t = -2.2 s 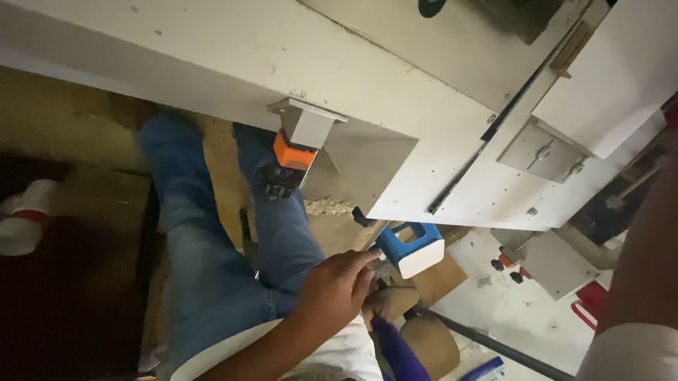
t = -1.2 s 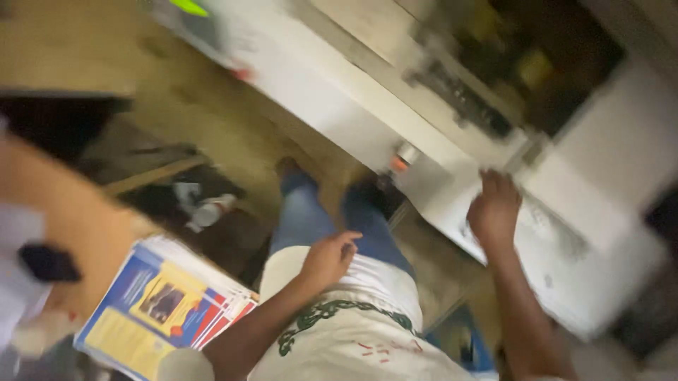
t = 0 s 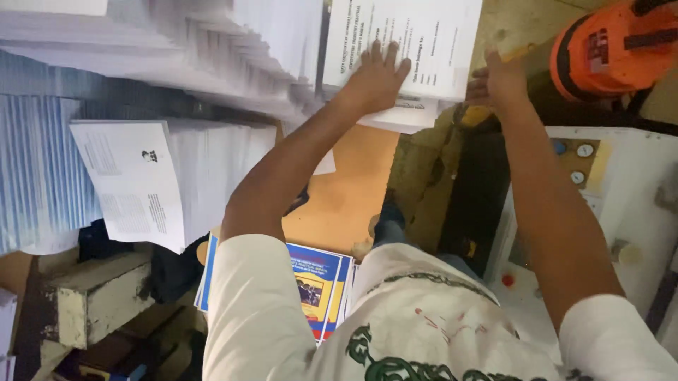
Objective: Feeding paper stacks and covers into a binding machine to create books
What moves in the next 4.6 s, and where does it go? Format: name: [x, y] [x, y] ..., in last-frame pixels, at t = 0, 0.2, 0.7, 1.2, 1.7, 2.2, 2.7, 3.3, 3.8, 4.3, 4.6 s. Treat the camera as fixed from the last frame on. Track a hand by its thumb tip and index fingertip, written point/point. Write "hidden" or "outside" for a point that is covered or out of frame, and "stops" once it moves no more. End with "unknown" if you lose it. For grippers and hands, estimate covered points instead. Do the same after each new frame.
white printed paper stack: [403, 44] [412, 34] [539, 173] [608, 364] outside outside outside outside outside outside outside
left hand: [388, 84]/[405, 59] [396, 89]/[404, 58] [411, 154]/[447, 152] [584, 309]/[594, 297] [619, 344]/[640, 341] [616, 343]/[632, 339] [637, 314]/[656, 318] outside [601, 206]/[605, 205] [555, 224]/[554, 219] [521, 221]/[521, 216]
right hand: [489, 48]/[471, 76] [508, 13]/[451, 49] [567, 208]/[568, 189] outside outside outside outside outside outside outside outside

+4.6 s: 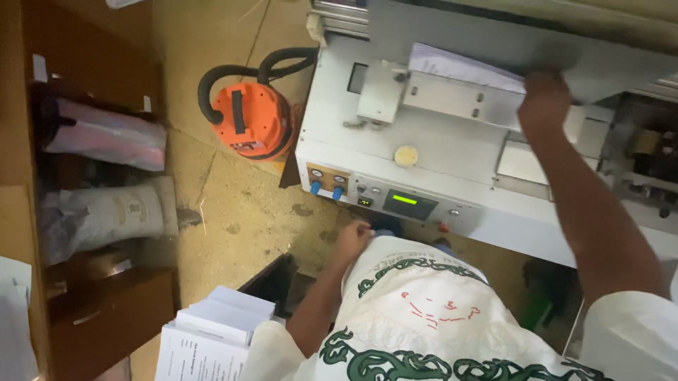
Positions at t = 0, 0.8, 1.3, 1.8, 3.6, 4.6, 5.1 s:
white printed paper stack: [468, 69] hidden hidden hidden hidden hidden outside
left hand: [373, 232]/[370, 227] [405, 265]/[401, 258] [512, 274]/[516, 270] [528, 299]/[531, 300] unknown
right hand: [539, 91]/[531, 90] [539, 273]/[537, 272] [494, 350]/[493, 346] [478, 352]/[470, 353] outside outside outside/[522, 377]

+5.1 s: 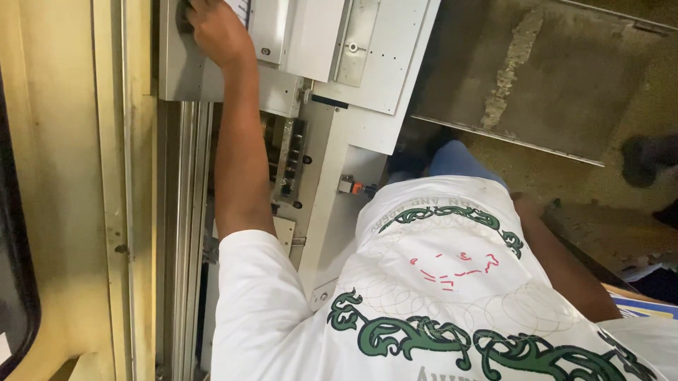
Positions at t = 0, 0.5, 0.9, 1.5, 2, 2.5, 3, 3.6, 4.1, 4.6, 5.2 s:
white printed paper stack: [239, 11] [225, 5] outside hidden hidden hidden hidden hidden hidden hidden hidden
blue and yellow bound book: hidden hidden hidden [428, 66] [464, 77] [626, 113] [643, 212] outside outside hidden hidden
left hand: outside [199, 11]/[200, 6] [226, 28]/[229, 31] [384, 195]/[388, 190] [432, 217]/[430, 213] [529, 129]/[541, 96] [631, 208]/[637, 196] outside outside [641, 161]/[652, 157] [530, 218]/[542, 220]
right hand: [508, 203]/[508, 201] [501, 210]/[504, 211] [502, 219]/[504, 218] [496, 127]/[497, 129] [464, 80]/[490, 76] [590, 136]/[597, 135] [618, 216]/[630, 221] outside outside outside [534, 293]/[566, 317]

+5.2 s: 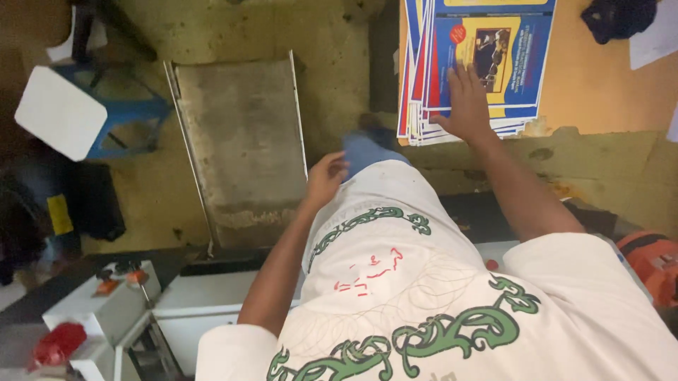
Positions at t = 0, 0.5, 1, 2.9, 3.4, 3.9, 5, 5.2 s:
blue and yellow cover sheet: [489, 26] [492, 3] [421, 59] hidden hidden hidden hidden hidden
left hand: [346, 171]/[345, 153] [414, 101]/[404, 86] [430, 141]/[419, 133] [294, 294]/[300, 300] [307, 253]/[310, 262] [312, 252]/[315, 258] outside outside
right hand: [427, 118]/[447, 70] [432, 94]/[430, 73] [399, 141]/[401, 135] unknown

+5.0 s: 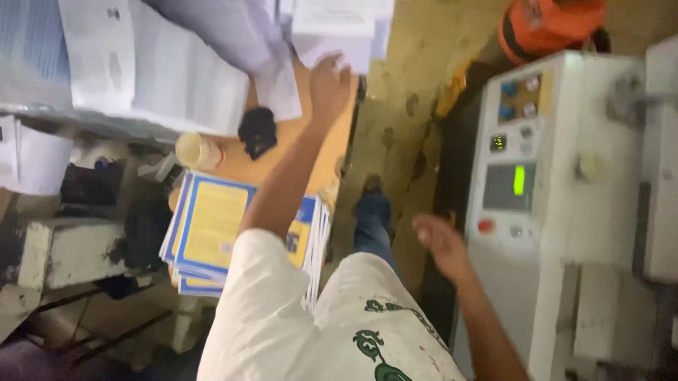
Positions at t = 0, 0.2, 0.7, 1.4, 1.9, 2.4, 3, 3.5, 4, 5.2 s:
white printed paper stack: [334, 16] outside outside [562, 165] [584, 278] [596, 277] [578, 266] outside [675, 235] [666, 316]
left hand: [347, 65]/[342, 54] [303, 18]/[310, 7] [304, 31]/[308, 18] [502, 150]/[495, 134] [555, 221]/[579, 199] [566, 230]/[581, 221] [543, 203]/[559, 213] outside [580, 130]/[576, 128] [495, 150]/[499, 157]
right hand: [421, 233]/[416, 222] [399, 45]/[401, 46] outside/[368, 2] [598, 230]/[587, 214] [551, 310]/[577, 326] [561, 303]/[571, 322] [561, 344]/[569, 324] outside [648, 314]/[646, 306] outside

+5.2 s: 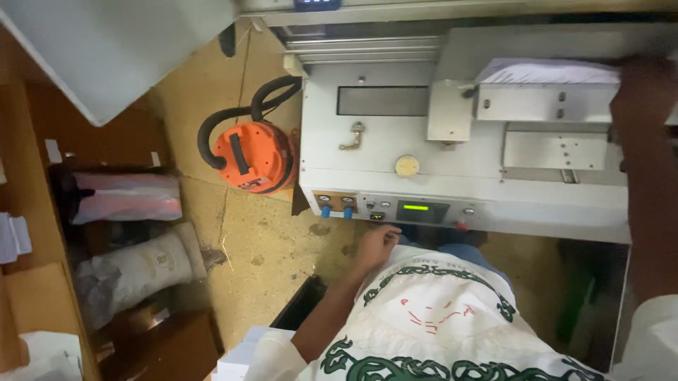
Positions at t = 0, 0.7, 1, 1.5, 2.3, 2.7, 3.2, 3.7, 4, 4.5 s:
white printed paper stack: [551, 73] outside hidden hidden outside outside outside outside outside outside
left hand: [396, 239]/[401, 232] [529, 283]/[539, 278] [613, 315]/[620, 312] outside outside outside outside outside outside outside
right hand: [636, 94]/[630, 73] [566, 329]/[560, 325] [587, 363]/[586, 356] [597, 359]/[593, 356] [567, 370]/[560, 372] [585, 350]/[570, 357] [578, 355]/[565, 361] [581, 353]/[569, 361] [575, 354]/[563, 360] [574, 355]/[566, 362]

